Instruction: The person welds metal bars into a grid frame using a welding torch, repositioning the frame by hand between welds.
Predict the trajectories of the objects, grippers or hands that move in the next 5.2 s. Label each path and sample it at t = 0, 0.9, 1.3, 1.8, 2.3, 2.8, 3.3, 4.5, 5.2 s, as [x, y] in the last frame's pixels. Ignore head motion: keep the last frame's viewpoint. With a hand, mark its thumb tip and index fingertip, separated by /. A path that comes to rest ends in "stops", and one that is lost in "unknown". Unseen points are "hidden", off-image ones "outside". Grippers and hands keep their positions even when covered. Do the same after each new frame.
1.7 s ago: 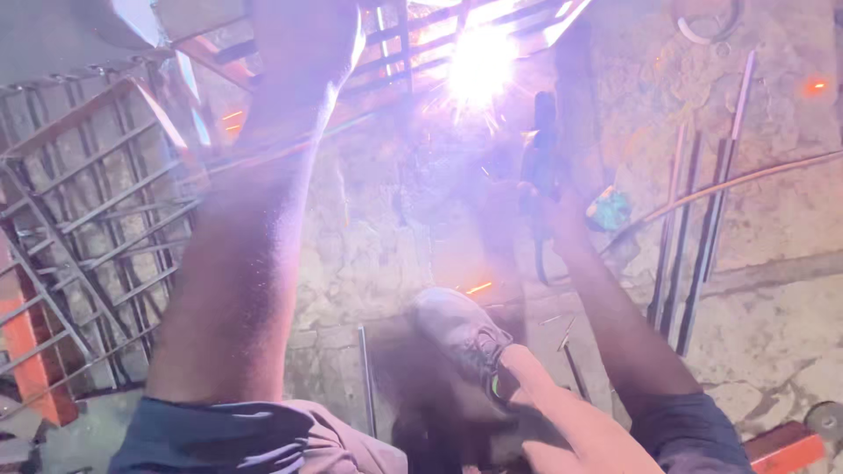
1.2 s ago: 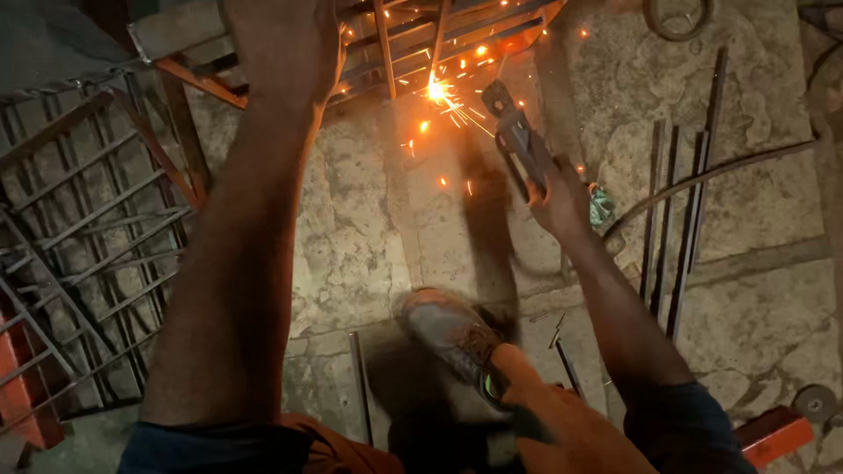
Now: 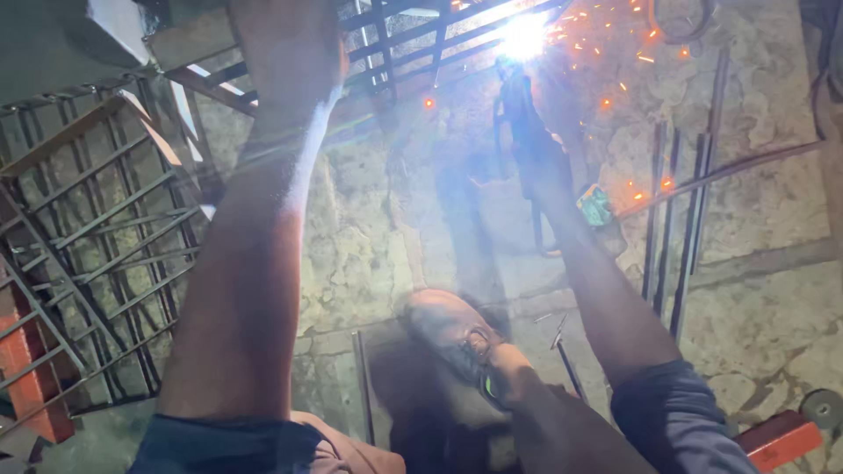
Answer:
steel bar grid frame: hidden [406, 30] [403, 28] [404, 34] [405, 17] [413, 20] [413, 23] [412, 23] [421, 21]
welding torch (electrode holder) with cable: [518, 118] [494, 118] [493, 118] [495, 122] [488, 124] [488, 124] [487, 122] [492, 129] [388, 192]
right hand: [521, 152]/[533, 110] [488, 138]/[497, 122] [486, 139]/[507, 102] [487, 140]/[506, 107] [486, 142]/[500, 108] [484, 141]/[495, 112] [483, 139]/[494, 115] [482, 126]/[494, 113] [388, 185]/[374, 171]

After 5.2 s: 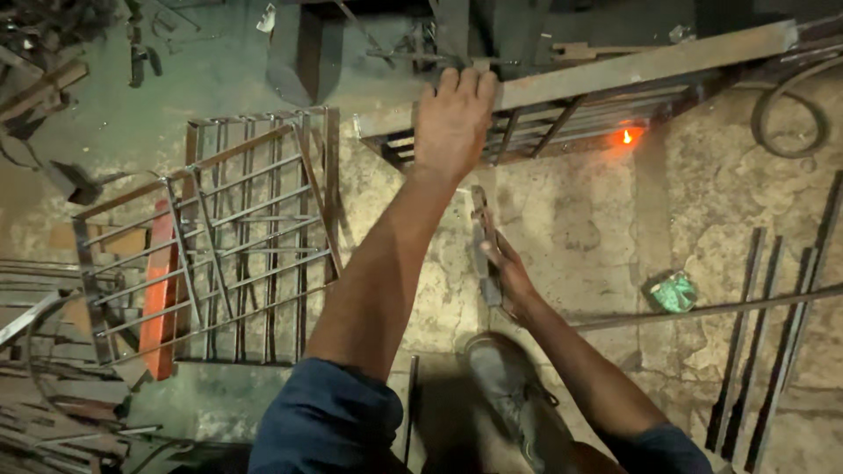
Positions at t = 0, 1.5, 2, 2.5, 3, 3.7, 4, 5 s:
welding torch (electrode holder) with cable: [486, 248] [461, 230] [462, 231] [455, 222] stops
left hand: [486, 116]/[487, 78] [471, 110]/[477, 92] [469, 114]/[475, 93] [472, 110]/[473, 84] [473, 119]/[475, 96] [482, 100]/[477, 89] [473, 109]/[475, 93] [472, 116]/[470, 99]
right hand: [489, 241]/[478, 227] [450, 239]/[466, 204] [450, 239]/[455, 204] [444, 240]/[455, 195] [438, 231]/[445, 192] [447, 241]/[462, 201] [447, 237]/[460, 198] [456, 242]/[464, 200]

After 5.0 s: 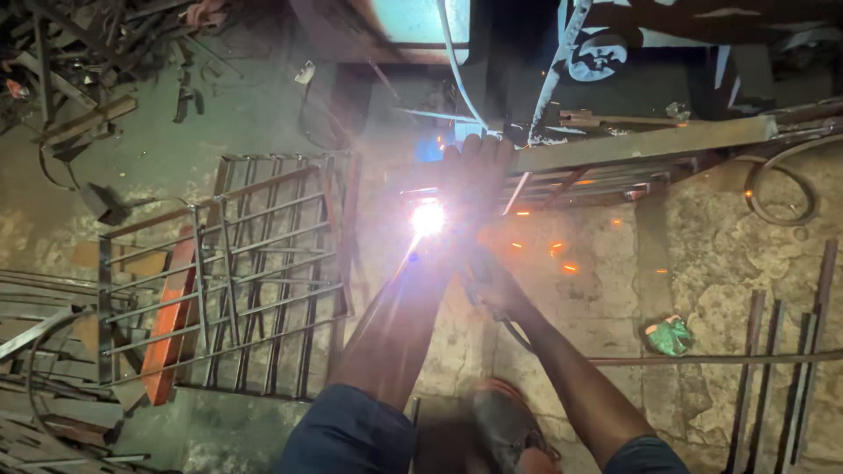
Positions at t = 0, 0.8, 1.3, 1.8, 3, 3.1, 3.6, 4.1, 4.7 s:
steel bar grid frame: [569, 174] [571, 175] [582, 176] [572, 186] [559, 304] [560, 309] [561, 329] [535, 166] [514, 170]
welding torch (electrode holder) with cable: [474, 267] [470, 267] [473, 271] [536, 309] [667, 366] stops
left hand: [496, 168]/[496, 153] [500, 164]/[500, 152] [498, 166]/[501, 148] [498, 175]/[504, 152] [516, 336]/[504, 318] [510, 286]/[502, 244] [482, 271]/[484, 223] [418, 172]/[403, 122] [439, 194]/[414, 160]
right hand: [472, 285]/[482, 245] [457, 277]/[470, 244] [462, 283]/[461, 260] [535, 319]/[547, 298] [719, 414]/[696, 408] [708, 431]/[693, 423] [681, 437]/[674, 440] [653, 227]/[644, 218] [595, 191]/[600, 164]

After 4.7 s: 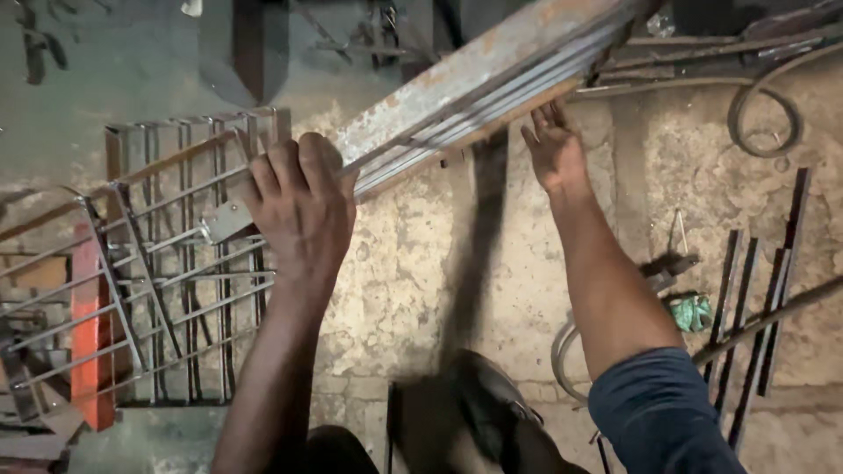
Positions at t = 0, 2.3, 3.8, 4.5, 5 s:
steel bar grid frame: [448, 118] [394, 165] stops
welding torch (electrode holder) with cable: [655, 274] [427, 259] [416, 259] stops
left hand: [351, 171]/[303, 137] [342, 157]/[323, 150] [347, 155]/[325, 150] [346, 154]/[318, 154] [344, 156]/[320, 155]
right hand: [545, 129]/[551, 91] [437, 301]/[449, 251] [428, 304]/[433, 248] [429, 290]/[436, 247] [427, 298]/[434, 242]

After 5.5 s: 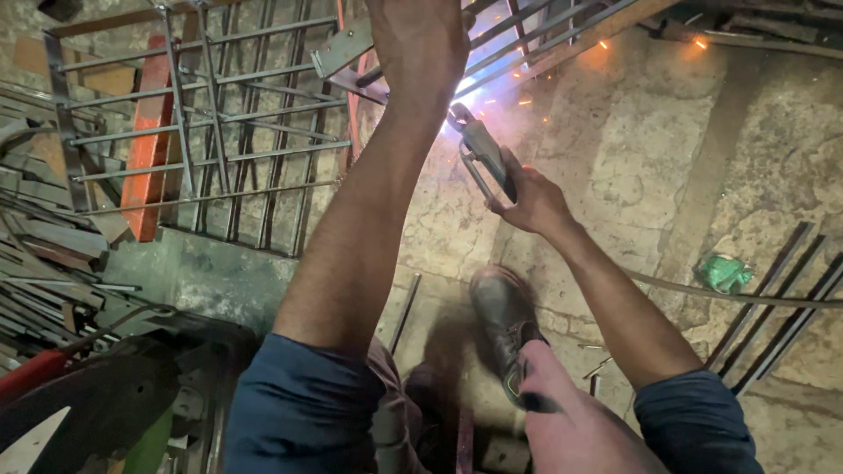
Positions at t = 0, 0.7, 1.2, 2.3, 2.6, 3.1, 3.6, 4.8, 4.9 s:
steel bar grid frame: [520, 24] [521, 14] outside outside outside outside outside outside outside
welding torch (electrode holder) with cable: [483, 155] [483, 159] [484, 152] [488, 156] [510, 152] [698, 76] [705, 45] [723, 18] [722, 21]
left hand: [464, 15]/outside [467, 11]/outside [460, 6]/outside [460, 5]/outside [468, 5]/outside [477, 1]/outside [476, 11]/outside [468, 15]/outside [474, 12]/outside
right hand: [490, 204]/[507, 144] [489, 204]/[506, 145] [490, 198]/[508, 141] [490, 198]/[505, 144] [507, 205]/[524, 165] [693, 126]/[734, 70] [697, 90]/[740, 35] [726, 75]/[762, 21] [726, 70]/[754, 31]

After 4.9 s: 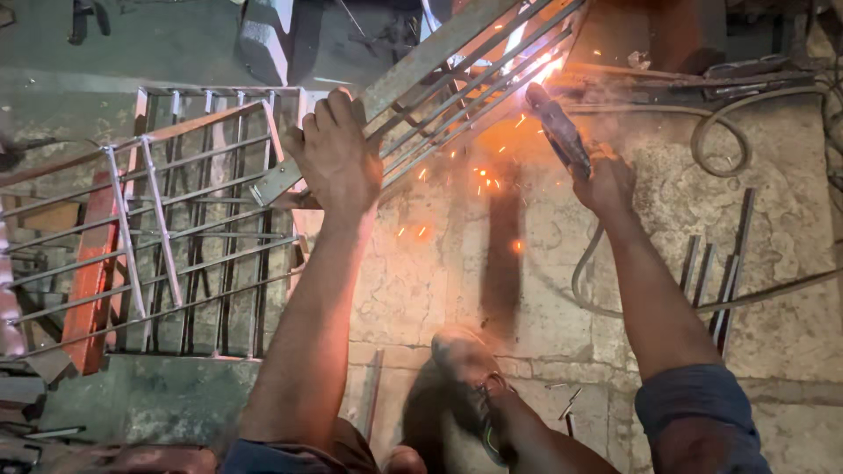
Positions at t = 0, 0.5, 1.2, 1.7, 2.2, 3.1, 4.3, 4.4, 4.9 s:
left hand: [376, 141]/[342, 102] [366, 118]/[345, 112] [357, 130]/[347, 108] [372, 134]/[347, 101] [360, 120]/[345, 105] [357, 143]/[350, 111] [376, 137]/[336, 98] stops

